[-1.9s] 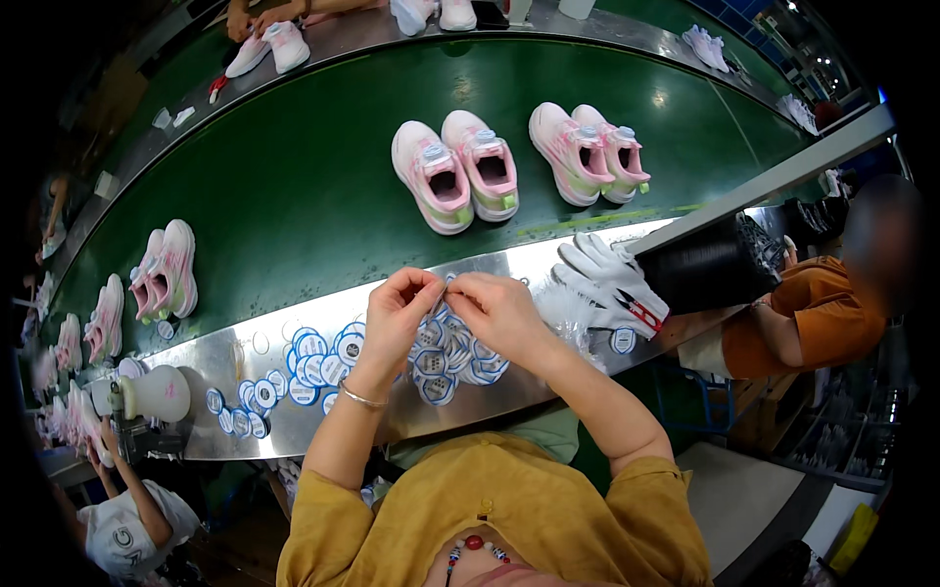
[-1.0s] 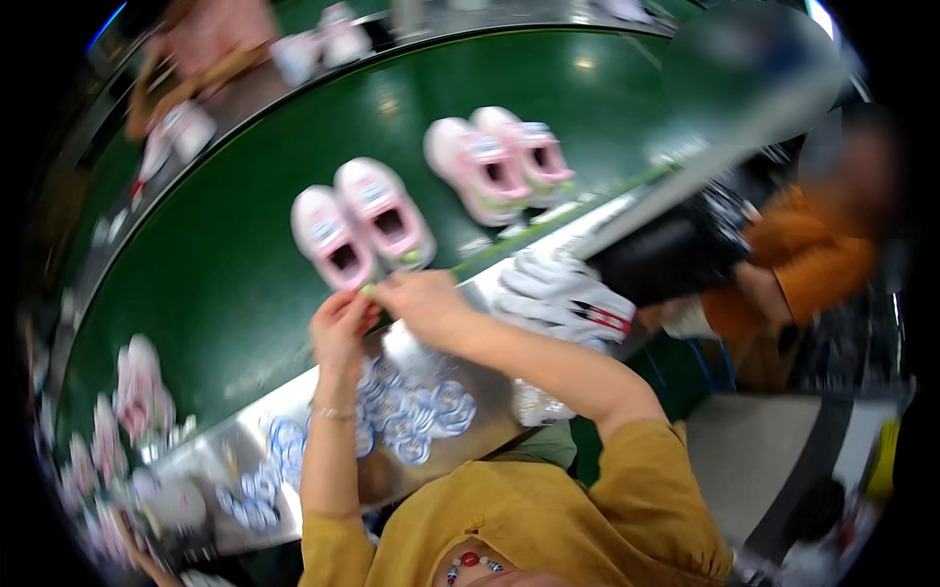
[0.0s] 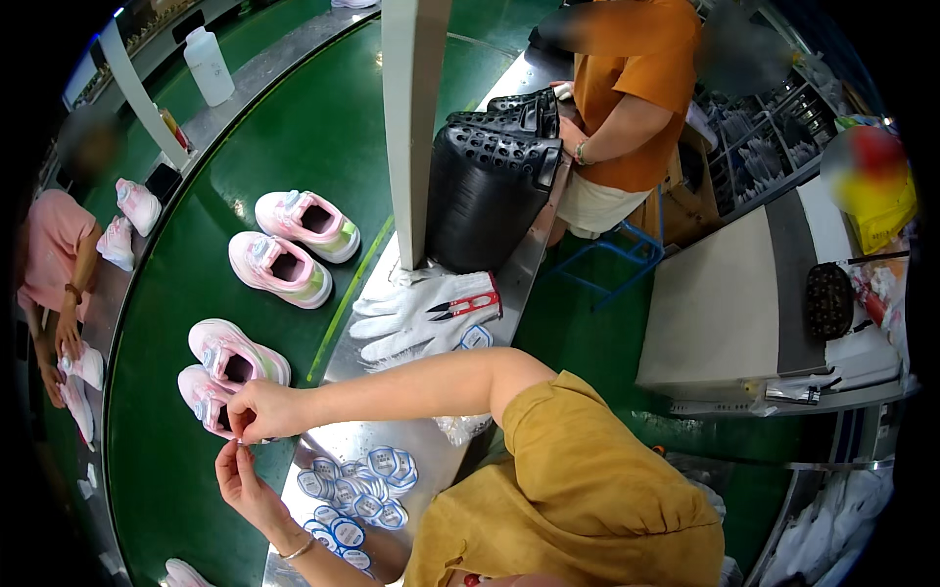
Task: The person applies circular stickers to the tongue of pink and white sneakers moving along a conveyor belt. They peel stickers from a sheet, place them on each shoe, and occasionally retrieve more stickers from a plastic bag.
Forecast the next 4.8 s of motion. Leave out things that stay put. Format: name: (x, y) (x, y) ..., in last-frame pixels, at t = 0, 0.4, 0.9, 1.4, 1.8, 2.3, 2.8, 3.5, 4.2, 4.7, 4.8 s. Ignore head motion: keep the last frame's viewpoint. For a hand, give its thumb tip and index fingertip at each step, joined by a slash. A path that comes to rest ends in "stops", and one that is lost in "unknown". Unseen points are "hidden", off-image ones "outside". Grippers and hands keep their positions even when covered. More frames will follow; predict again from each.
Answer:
round blue and white hang tag: (264, 437) (270, 441) (269, 447) (267, 452) (264, 458) hidden hidden (266, 497) stops
bag of clear plastic tag fasteners: (461, 427) (461, 427) (461, 427) (461, 427) (461, 427) hidden hidden (411, 403) (444, 401) stops
left hand: (237, 450)/(232, 438) (241, 449)/(231, 439) (244, 457)/(228, 441) (241, 459)/(227, 443) (232, 466)/(218, 448) (226, 476)/(214, 462) (244, 490)/(241, 485) (468, 417)/(435, 397) (408, 466)/(387, 458) (388, 477)/(373, 473) (388, 479)/(376, 477)
right hand: (249, 441)/(243, 439) (248, 444)/(241, 439) (254, 455)/(247, 452) (252, 463)/(244, 455) (248, 472)/(239, 466) (239, 472)/(236, 475) (284, 431)/(274, 429) (405, 388)/(409, 382) (448, 375)/(441, 374) (411, 470)/(408, 459) (394, 468)/(388, 457)

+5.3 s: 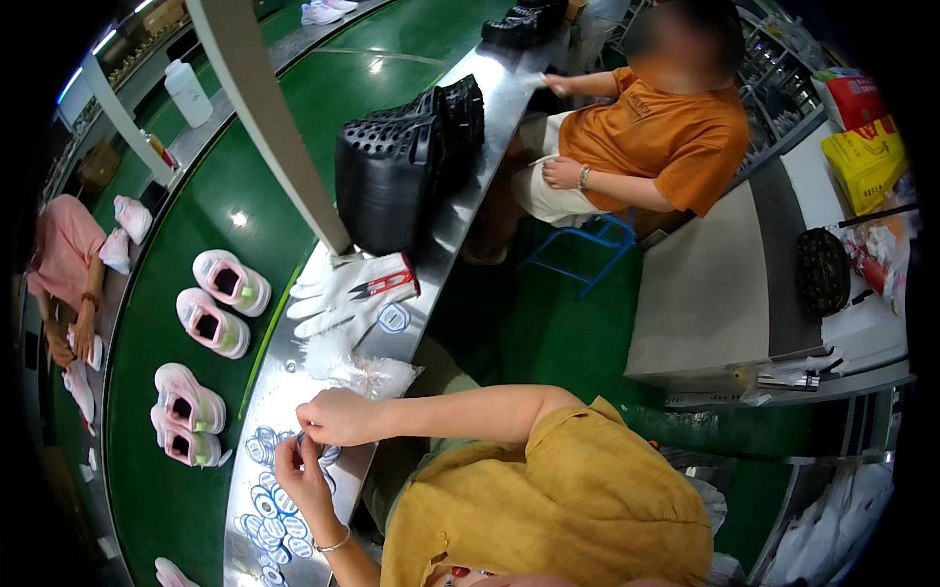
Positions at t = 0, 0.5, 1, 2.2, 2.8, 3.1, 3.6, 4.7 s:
round tag with shield print: (300, 439) (309, 425) (325, 444) (313, 491) (276, 474) (282, 457) (305, 462) (280, 458)
round blue-rimmed tag: hidden hidden hidden (276, 529) (274, 474) (281, 458) (305, 463) (278, 458)
left hand: (308, 437)/(309, 445) (312, 424)/(315, 427) (327, 446)/(336, 444) (279, 526)/(267, 528) (287, 477)/(278, 481) (296, 469)/(280, 460) (303, 459)/(290, 453) (285, 456)/(278, 458)
right hand: (310, 429)/(314, 427) (324, 425)/(326, 411) (341, 434)/(337, 432) (313, 498)/(316, 495) (279, 473)/(280, 470) (286, 454)/(290, 453) (300, 443)/(303, 447) (285, 447)/(286, 443)

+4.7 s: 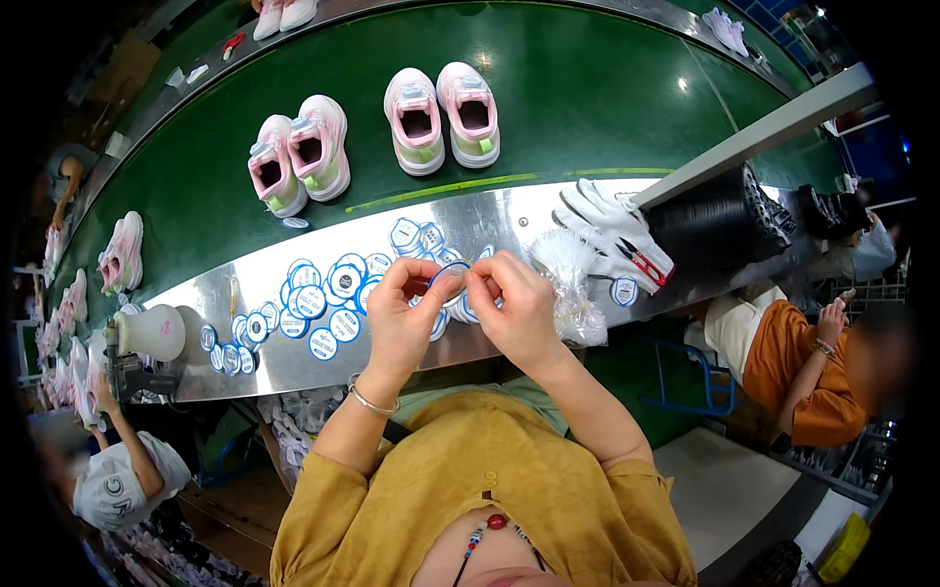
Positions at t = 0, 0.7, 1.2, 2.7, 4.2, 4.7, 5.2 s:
round tag with shield print: (454, 277) (436, 286) (432, 289) (369, 177) (370, 174) (361, 183) (341, 217)
round blue-rimmed tag: (449, 274) (436, 281) (432, 286) (368, 176) (369, 175) (360, 184) (341, 217)
left hand: (455, 279)/(444, 272) (431, 274)/(431, 275) (423, 252)/(422, 258) (353, 161)/(356, 167) (373, 149)/(369, 140) (367, 156)/(365, 148) (290, 190)/(283, 181)
right hand: (474, 277)/(482, 276) (458, 281)/(466, 282) (447, 273)/(452, 267) (392, 180)/(396, 169) (384, 136)/(386, 128) (371, 153)/(373, 144) (651, 198)/(657, 190)

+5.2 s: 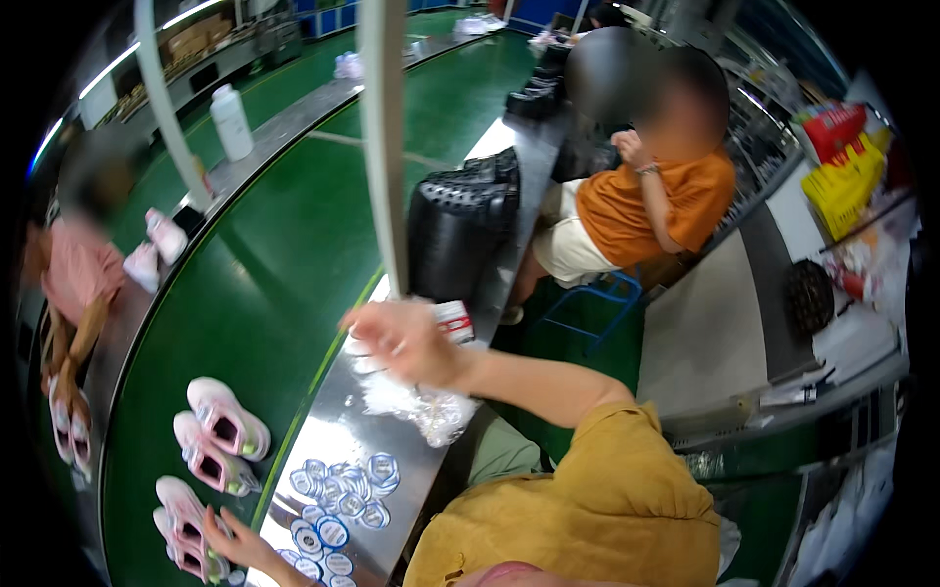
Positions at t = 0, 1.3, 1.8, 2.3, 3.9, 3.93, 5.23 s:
left hand: (215, 513)/(207, 510) (437, 503)/(410, 484) (434, 510)/(403, 497) (431, 508)/(396, 493) (443, 488)/(418, 464) (442, 488)/(418, 464) (460, 500)/(452, 488)
right hand: (357, 326)/(353, 319) (458, 448)/(446, 420) (446, 453)/(435, 427) (441, 456)/(432, 432) (487, 434)/(490, 403) (485, 433)/(488, 402) (442, 364)/(440, 348)

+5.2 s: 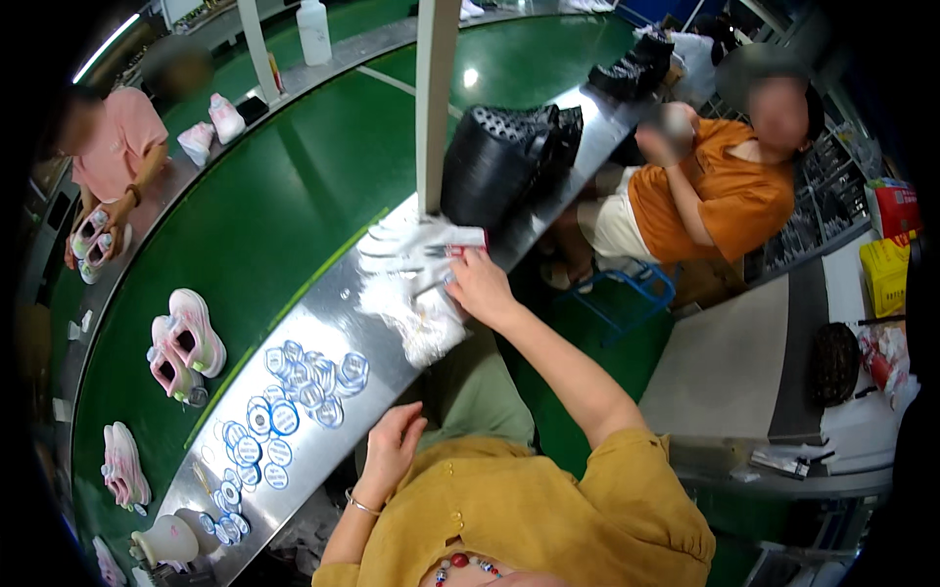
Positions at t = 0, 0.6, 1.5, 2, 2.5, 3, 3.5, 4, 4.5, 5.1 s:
round tag with shield print: (454, 280) (469, 269) (459, 338) (435, 363) (265, 402) (309, 380) hidden hidden hidden hidden
round tag with shield print: (354, 368) (354, 368) (354, 368) (354, 368) (354, 368) (356, 347) (351, 349) (345, 352) (343, 362) (362, 338)
bag of clear plastic tag fasteners: (416, 320) (416, 320) (416, 320) (416, 320) (416, 320) (416, 320) (416, 320) (416, 320) (416, 320) (415, 300)
left hand: (423, 421)/(419, 406) (422, 338)/(417, 325) (462, 338)/(457, 336) (438, 363)/(445, 356) (263, 406)/(258, 386) (319, 404)/(312, 385) (300, 371)/(268, 348) (336, 355)/(322, 334) (339, 355)/(349, 351) (422, 323)/(419, 305)
right hand: (452, 282)/(455, 266) (474, 253)/(477, 252) (496, 275)/(491, 274) (460, 349)/(452, 330) (643, 72)/(620, 46) (369, 362)/(358, 342) (341, 368)/(306, 338) (355, 339)/(349, 324) (395, 274)/(392, 268) (418, 229)/(424, 229)

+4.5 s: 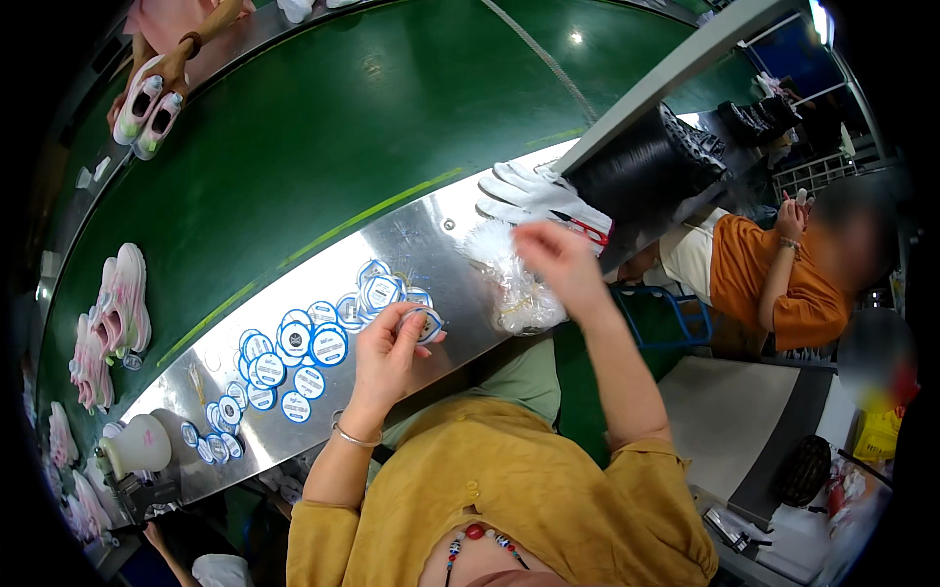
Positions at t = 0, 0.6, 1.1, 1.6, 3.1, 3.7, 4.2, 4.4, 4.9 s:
round tag with shield print: (423, 324) (459, 306) (489, 289) (513, 262) (498, 334) (430, 270) (436, 279) (436, 279) hidden
blue stool with cardboard seat: hidden hidden hidden hidden (467, 487) (467, 487) (472, 489) (470, 483) (497, 484)
left hand: (423, 316)/(433, 313) (517, 305)/(522, 284) (486, 284)/(496, 278) (513, 260)/(515, 255) (494, 327)/(490, 324) (440, 273)/(428, 256) (436, 471)/(417, 471) (466, 512)/(453, 528) (471, 511)/(475, 513)
right hand: (519, 246)/(514, 237) (562, 208)/(568, 212) (563, 271)/(558, 268) (535, 258)/(543, 263) (537, 302)/(539, 300) (524, 247)/(528, 250) (580, 345)/(582, 339) (599, 390)/(603, 382) (564, 361)/(568, 355)

